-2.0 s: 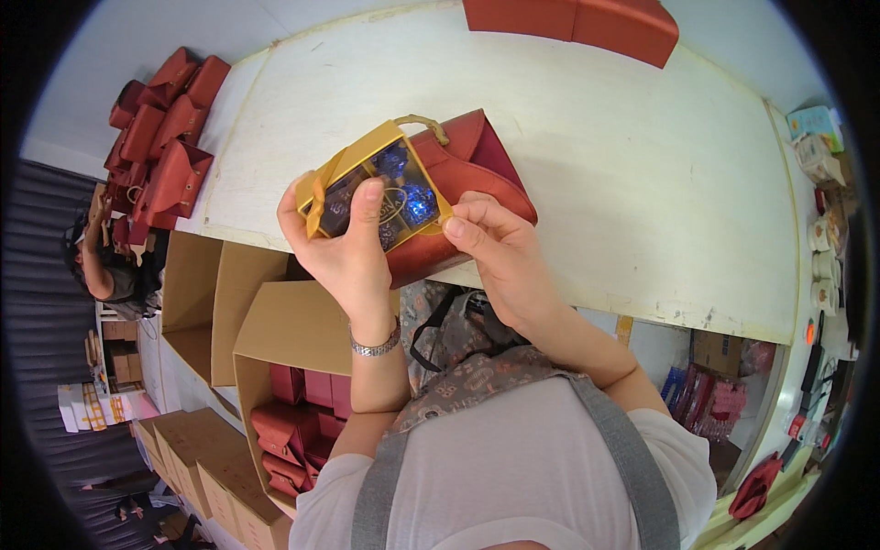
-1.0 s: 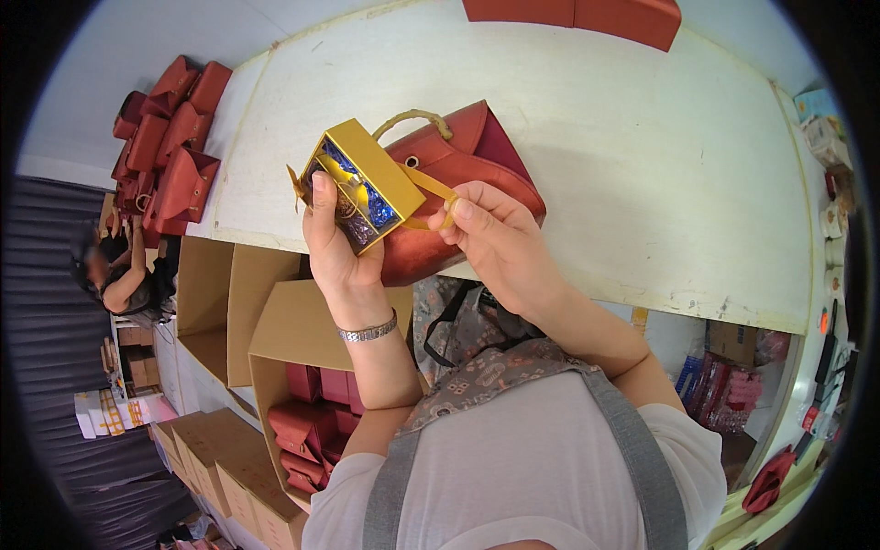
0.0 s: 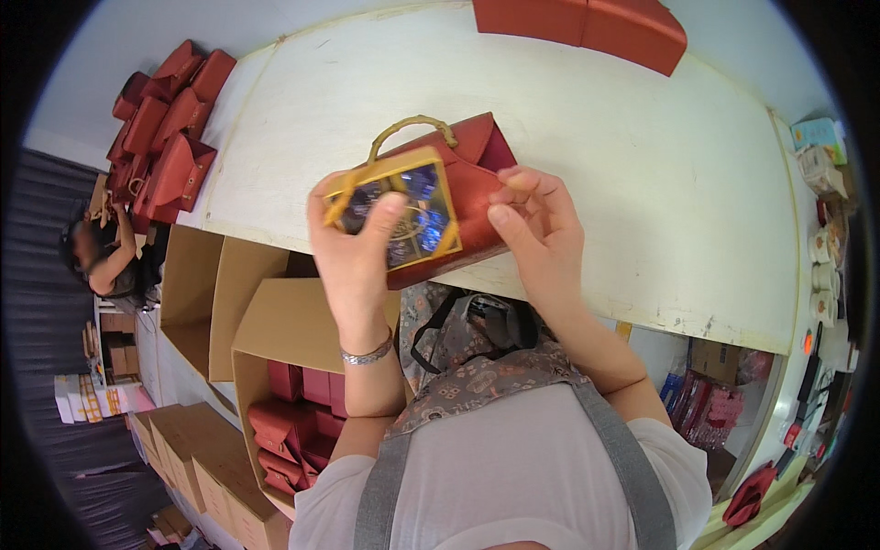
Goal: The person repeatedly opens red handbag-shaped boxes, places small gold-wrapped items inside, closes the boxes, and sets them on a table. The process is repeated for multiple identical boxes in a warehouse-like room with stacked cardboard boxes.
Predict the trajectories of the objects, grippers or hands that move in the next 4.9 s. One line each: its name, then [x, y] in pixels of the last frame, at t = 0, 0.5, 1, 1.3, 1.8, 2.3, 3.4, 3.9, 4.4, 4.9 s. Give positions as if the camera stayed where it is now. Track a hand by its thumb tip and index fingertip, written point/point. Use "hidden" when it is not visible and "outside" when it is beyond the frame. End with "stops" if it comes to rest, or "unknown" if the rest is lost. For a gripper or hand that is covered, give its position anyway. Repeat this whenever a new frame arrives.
gold chocolate box with clear lid and ribbon: [395, 210] [608, 129] [474, 260] [482, 294] [412, 171] [390, 165] [363, 176] [369, 193] [369, 205] [367, 211]
red handbag-shaped box with bamboo handles: [457, 195] [433, 201] [425, 223] [443, 233] [431, 200] [388, 205] [420, 205] [421, 214] [429, 221] [418, 205]
left hand: [399, 193]/[355, 173] [357, 224]/[358, 212] [404, 273]/[403, 241] [434, 266]/[434, 219] [369, 120]/[359, 89] [432, 263]/[432, 244] [418, 243]/[402, 230] [411, 263]/[410, 228] [399, 253]/[402, 222] [385, 279]/[393, 258]
right hand: [475, 215]/[498, 157] [626, 141]/[646, 115] [538, 264]/[526, 222] [534, 282]/[529, 239] [450, 155]/[427, 125] [423, 147]/[395, 118] [396, 177]/[363, 155] [403, 195]/[374, 178] [409, 202]/[391, 188] [461, 172]/[443, 170]

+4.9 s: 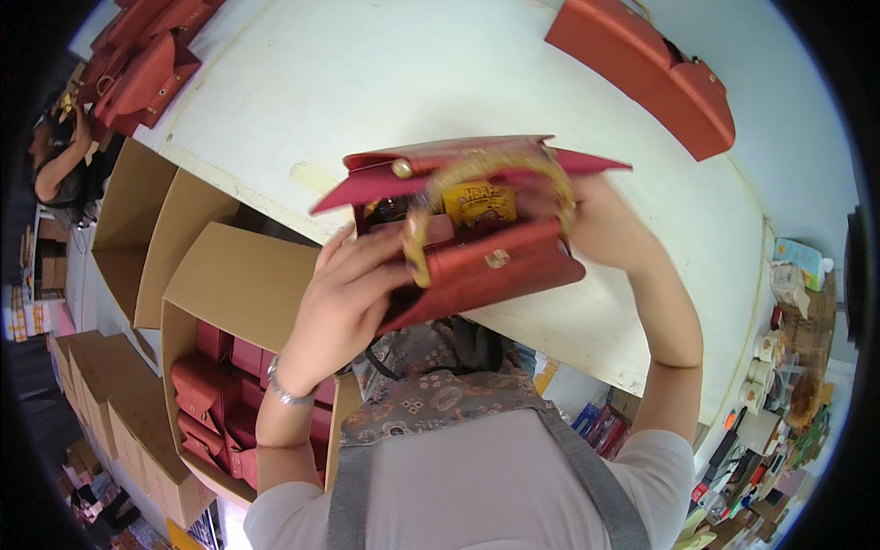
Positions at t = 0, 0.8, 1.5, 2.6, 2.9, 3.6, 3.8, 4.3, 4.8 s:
red handbag-shaped box with bamboo handles: [467, 234] [494, 229] [498, 268] [502, 256] [484, 235] [462, 208] [432, 92] [519, 0] [501, 0]
left hand: [391, 298]/[409, 278] [411, 228]/[393, 172] [489, 401]/[484, 341] [503, 402]/[500, 358] [489, 308]/[468, 280] [327, 139]/[322, 124] [284, 193]/[277, 179] [255, 385]/[246, 379] [219, 404]/[225, 404]
right hand: [521, 210]/[499, 197] [548, 64]/[535, 57] [540, 259]/[543, 242] [510, 252]/[502, 211] [526, 257]/[520, 237] [482, 287]/[467, 221] [444, 154]/[439, 87] [517, 7]/outside [506, 79]/[482, 57]

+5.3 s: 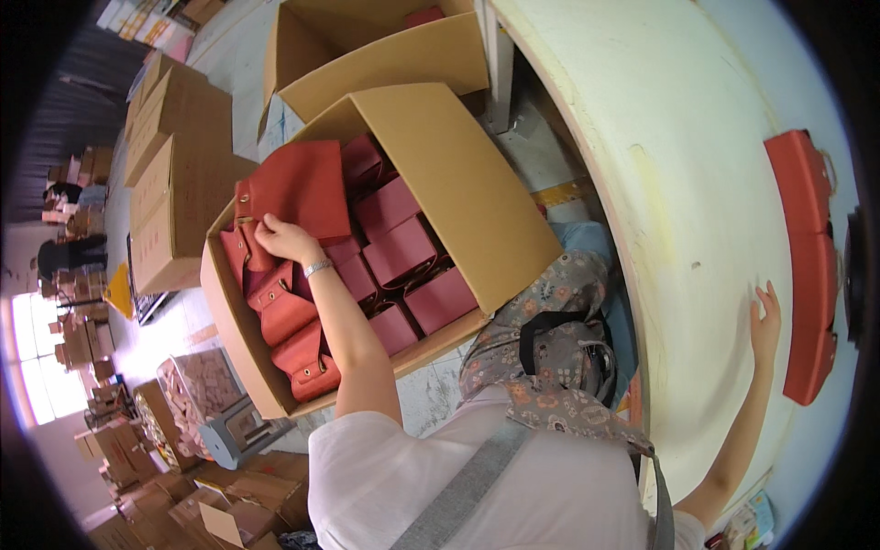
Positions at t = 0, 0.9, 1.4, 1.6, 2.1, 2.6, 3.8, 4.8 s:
red handbag-shaped box with bamboo handles: [296, 197] [743, 380] [730, 354] [747, 391] [736, 365] [729, 352] [773, 399] [773, 399]
gold chocolate box with clear lid and ribbon: hidden hidden hidden hidden [729, 308] [700, 285] [797, 357] [735, 410]
left hand: [268, 213]/[267, 218] [674, 411]/[678, 397] [681, 362]/[714, 355] [715, 367]/[746, 360] [797, 232]/[818, 240] [752, 240]/[782, 243] [779, 368]/[788, 282] [725, 389]/[758, 344]
right hand: [757, 305]/[759, 288] [723, 395]/[753, 370] [701, 394]/[728, 362] [708, 445]/[722, 427] [701, 394]/[702, 384] [698, 302]/[702, 285] [802, 372]/[819, 367] [760, 383]/[773, 372]

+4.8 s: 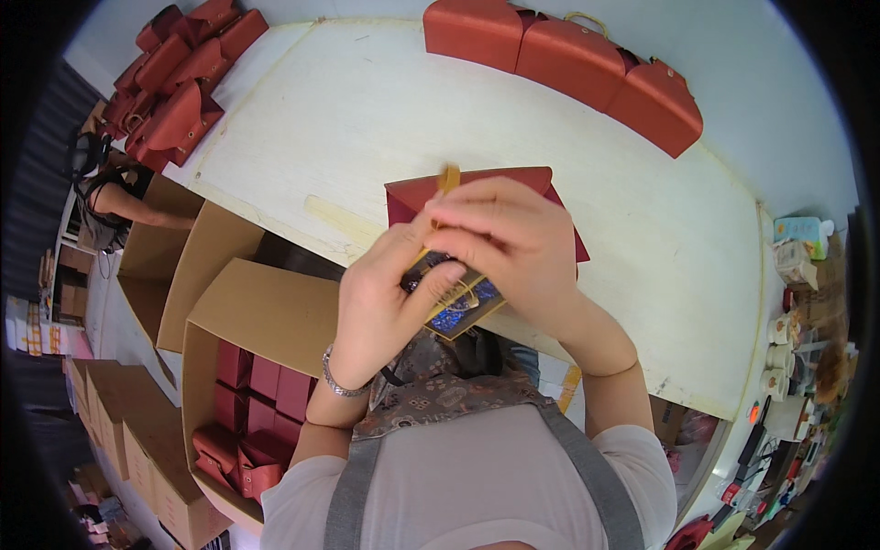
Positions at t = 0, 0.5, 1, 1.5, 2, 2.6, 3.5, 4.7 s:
red handbag-shaped box with bamboo handles: [488, 220] [488, 220] [488, 220] [488, 220] [488, 220] [488, 220] [488, 220] [475, 238]
gold chocolate box with clear lid and ribbon: [454, 286] [443, 259] [412, 267] [398, 255] [334, 154] [379, 199] [551, 161] [430, 192]
left hand: [454, 276]/[434, 212] [451, 257]/[421, 200] [400, 263]/[383, 195] [397, 282]/[366, 181] [322, 135]/[312, 97] [397, 195]/[342, 147] [384, 166]/[324, 148] [432, 266]/[427, 253]
right hand: [441, 240]/[441, 216] [454, 247]/[451, 231] [452, 308]/[451, 247] [416, 327]/[421, 253] [436, 244]/[419, 251] [480, 206]/[480, 171] [573, 191]/[587, 162] [455, 200]/[453, 177]

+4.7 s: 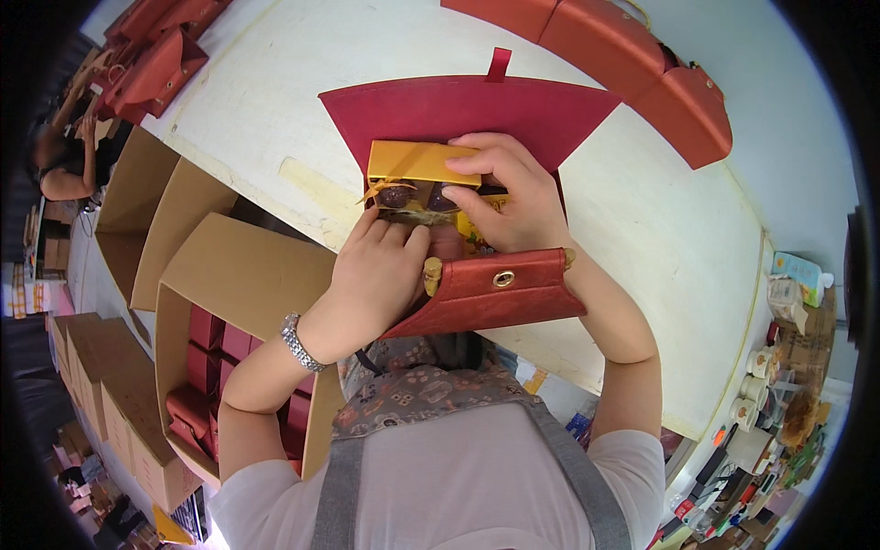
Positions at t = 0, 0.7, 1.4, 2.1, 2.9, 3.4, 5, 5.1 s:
red handbag-shaped box with bamboo handles: [470, 241] [465, 249] [485, 266] [471, 254] [474, 276] [477, 248] [482, 259] [484, 256]
gold chocolate box with clear lid and ribbon: [424, 179] [424, 200] [417, 212] [410, 223] hidden hidden hidden hidden
left hand: [417, 256]/[412, 241] [425, 272]/[427, 252] [416, 276]/[424, 267] [447, 306]/[439, 245] [479, 382]/[478, 355] [431, 242]/[437, 200] [489, 271]/[515, 251] [481, 217]/[503, 193]
right hand: [452, 190]/[454, 164] [450, 215]/[452, 187] [487, 267]/[477, 244] [526, 164]/[547, 107] [521, 233]/[551, 209] [515, 134]/[517, 108] [545, 243]/[536, 224] [550, 227]/[541, 210]

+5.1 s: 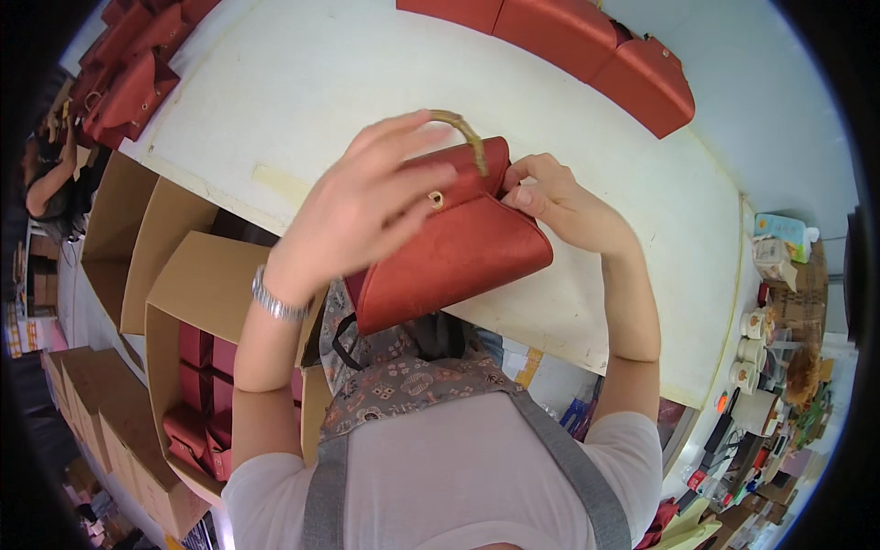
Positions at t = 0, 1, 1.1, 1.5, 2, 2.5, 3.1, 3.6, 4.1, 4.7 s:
red handbag-shaped box with bamboo handles: [443, 236] [659, 221] [678, 226] [714, 171] stops
red handbag-shaped box with bamboo handles: [187, 432] [187, 432] [187, 432] [187, 432] [187, 432] [196, 435] [180, 406] [295, 221] [409, 229] [395, 218]
left hand: [432, 195]/[451, 171] [619, 247]/[620, 184] [632, 277]/[647, 214] [395, 230]/[386, 177] [242, 431]/[227, 440] [207, 456]/[220, 466] [168, 424]/[172, 415] [214, 227]/[233, 228] [364, 189]/[363, 172] [315, 125]/[298, 117]
right hand: [507, 203]/[498, 189] [649, 276]/[687, 229] [673, 270]/[709, 228] [705, 168]/[722, 143] [680, 113]/[686, 94] [568, 87]/[554, 69] [594, 141]/[586, 127] [357, 289]/[331, 198] [532, 265]/[457, 315] [464, 240]/[440, 221]

